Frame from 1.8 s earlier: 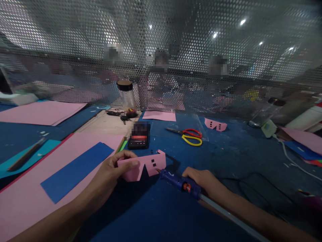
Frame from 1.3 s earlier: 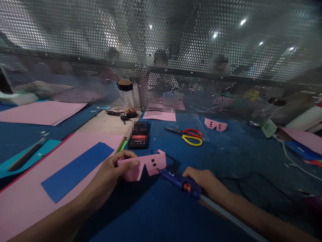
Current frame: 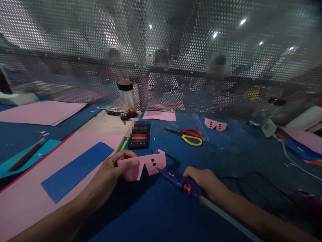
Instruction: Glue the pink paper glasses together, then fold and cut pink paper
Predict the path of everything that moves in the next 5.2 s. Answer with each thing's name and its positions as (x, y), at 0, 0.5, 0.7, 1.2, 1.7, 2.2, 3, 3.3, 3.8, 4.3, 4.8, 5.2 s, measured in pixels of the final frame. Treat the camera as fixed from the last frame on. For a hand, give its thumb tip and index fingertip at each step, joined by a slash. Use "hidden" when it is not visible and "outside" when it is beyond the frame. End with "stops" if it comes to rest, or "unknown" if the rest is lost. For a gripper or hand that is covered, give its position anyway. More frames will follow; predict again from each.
pink paper glasses: (144, 163) (144, 163) (144, 162) (144, 163) (146, 168) (149, 177) (149, 177) (150, 177) (150, 176) (148, 173) (143, 161) (144, 162)
blue hot glue gun: (182, 184) (182, 185) (182, 184) (188, 173) (189, 165) (178, 148) (169, 153) (169, 153) (169, 154) (175, 148) (191, 178) (186, 182)
left hand: (140, 160)/(136, 163) (140, 159)/(136, 163) (140, 160)/(136, 163) (141, 159)/(137, 163) (144, 162)/(138, 165) (146, 170)/(141, 173) (146, 170)/(141, 173) (146, 170)/(141, 173) (146, 170)/(141, 173) (146, 168)/(140, 170) (139, 158)/(136, 162) (140, 158)/(136, 162)
right hand: (191, 188)/(187, 184) (189, 188)/(187, 184) (190, 188)/(187, 184) (181, 183)/(187, 184) (182, 182)/(186, 187) (172, 158)/(176, 162) (167, 160)/(171, 165) (167, 159)/(172, 165) (167, 159)/(171, 164) (171, 156)/(175, 160) (185, 186)/(190, 187) (187, 189)/(184, 184)

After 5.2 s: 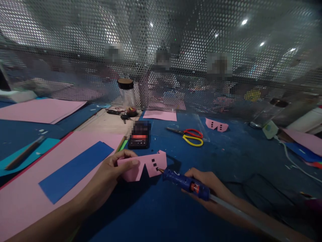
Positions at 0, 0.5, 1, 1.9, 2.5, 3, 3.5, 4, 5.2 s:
pink paper glasses: (144, 163) (144, 162) (144, 162) (144, 162) (144, 162) (144, 162) (145, 163) (155, 178) (170, 176)
blue hot glue gun: (188, 184) (186, 184) (185, 184) (185, 185) (186, 182) (186, 184) (188, 182) (196, 158) (196, 155)
left hand: (140, 159)/(137, 162) (140, 159)/(136, 163) (140, 160)/(137, 162) (140, 160)/(136, 162) (139, 160)/(136, 162) (140, 160)/(136, 162) (141, 160)/(137, 163) (151, 172)/(145, 174) (150, 169)/(149, 175)
right hand: (188, 191)/(185, 186) (188, 190)/(184, 183) (188, 190)/(183, 183) (187, 193)/(184, 186) (187, 189)/(184, 183) (188, 190)/(184, 184) (187, 189)/(186, 184) (185, 168)/(182, 162) (188, 161)/(186, 158)

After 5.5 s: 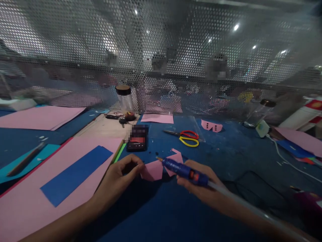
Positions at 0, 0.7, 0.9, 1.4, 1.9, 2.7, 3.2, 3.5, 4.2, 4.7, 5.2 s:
blue hot glue gun: (186, 172) (178, 185) (177, 185) (177, 185) (176, 185) (175, 184) (175, 184) (175, 184) (175, 184) (180, 175) (185, 163)
right hand: (180, 180)/(183, 181) (178, 191)/(178, 190) (179, 191)/(178, 190) (179, 191)/(178, 188) (178, 190)/(177, 188) (178, 189)/(179, 187) (178, 189)/(179, 187) (178, 189)/(180, 188) (179, 189)/(181, 188) (172, 187)/(176, 187) (180, 177)/(182, 184)

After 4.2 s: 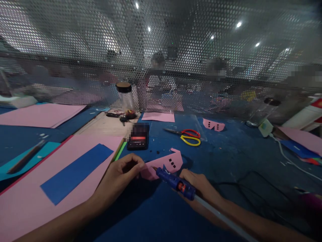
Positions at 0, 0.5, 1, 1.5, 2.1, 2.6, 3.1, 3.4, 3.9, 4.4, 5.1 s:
pink paper glasses: (162, 163) (162, 162) (161, 169) (164, 181) (165, 187) (165, 187) (162, 174) (161, 169) stops
blue hot glue gun: (177, 183) (182, 174) (187, 162) (190, 143) (181, 156) (180, 156) (190, 149) (188, 183) (180, 189) (179, 189) (177, 191)
left hand: (146, 162)/(143, 169) (144, 162)/(143, 170) (145, 165)/(143, 172) (145, 173)/(143, 179) (145, 176)/(143, 182) (145, 176)/(144, 182) (143, 168)/(142, 173) stops
right hand: (180, 188)/(182, 187) (174, 186)/(178, 186) (182, 177)/(183, 184) (181, 155)/(185, 158) (178, 166)/(183, 169) (177, 167)/(183, 168) (182, 162)/(186, 166) (185, 194)/(189, 193) (187, 195)/(179, 190) (186, 194)/(178, 189) (183, 198)/(178, 193)

